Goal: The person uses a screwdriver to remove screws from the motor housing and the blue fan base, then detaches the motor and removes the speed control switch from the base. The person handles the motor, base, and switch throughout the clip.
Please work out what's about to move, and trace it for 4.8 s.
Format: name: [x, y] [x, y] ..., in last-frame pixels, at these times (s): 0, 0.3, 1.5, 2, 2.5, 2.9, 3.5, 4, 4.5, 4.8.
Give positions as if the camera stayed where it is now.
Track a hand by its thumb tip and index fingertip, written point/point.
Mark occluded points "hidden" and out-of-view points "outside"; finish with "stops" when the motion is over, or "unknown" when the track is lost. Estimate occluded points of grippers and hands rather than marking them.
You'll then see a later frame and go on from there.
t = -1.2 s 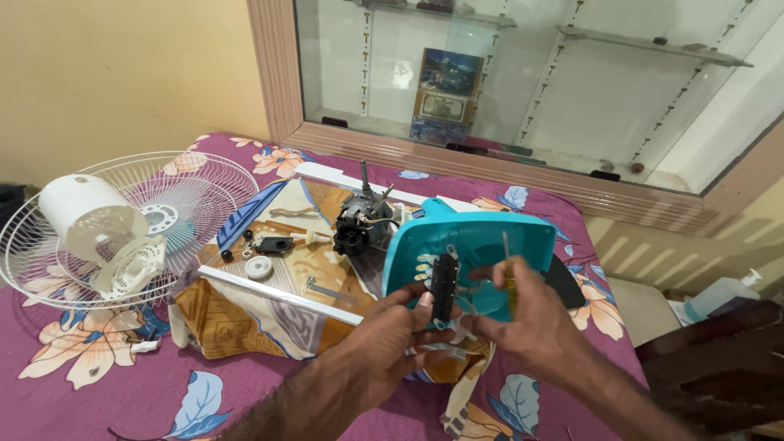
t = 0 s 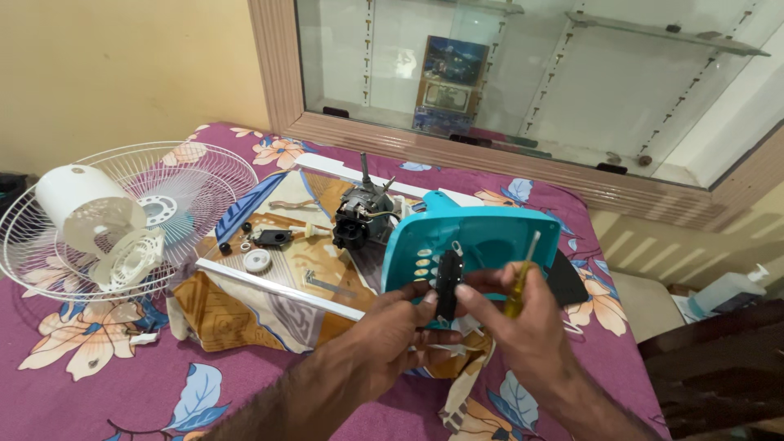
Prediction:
teal plastic fan base: [473, 260] [471, 257] [477, 233] [483, 209] [496, 201] [494, 200] [497, 200] [495, 202] [489, 206] [462, 220]
black speed switch with white buttons: [447, 285] [455, 282] [485, 235] [493, 187] [472, 193] [471, 200] [463, 201] [453, 205] [453, 206] [486, 187]
yellow-handled screwdriver: [521, 279] [512, 261] [551, 222] [558, 166] [528, 159] [524, 164] [518, 166] [508, 167] [507, 179] [534, 198]
left hand: [433, 297]/[445, 292] [441, 297]/[438, 294] [406, 250]/[399, 252] [426, 220]/[419, 218] [436, 211]/[426, 212] [433, 218]/[422, 212] [437, 215]/[425, 210] [426, 214]/[423, 207] [432, 220]/[421, 202] [400, 238]/[392, 221]
right hand: [470, 296]/[496, 285] [458, 280]/[489, 270] [492, 237]/[525, 230] [499, 182]/[532, 173] [473, 191]/[506, 177] [466, 200]/[501, 186] [459, 200]/[496, 187] [463, 204]/[492, 191] [464, 201]/[484, 189] [502, 188]/[521, 184]

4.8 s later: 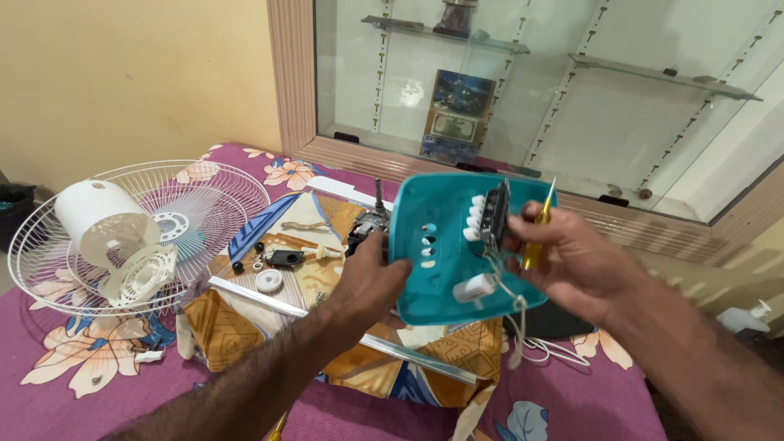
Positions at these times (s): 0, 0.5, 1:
teal plastic fan base: [469, 247] [457, 286] [454, 281]
black speed switch with white buttons: [492, 217] [499, 287] [490, 308]
yellow-handled screwdriver: [539, 229] [539, 302] [519, 332]
left hand: [407, 264]/[399, 246] [395, 289]/[381, 291] [460, 336]/[443, 324]
right hand: [508, 219]/[526, 215] [521, 295]/[509, 279] [509, 296]/[484, 300]

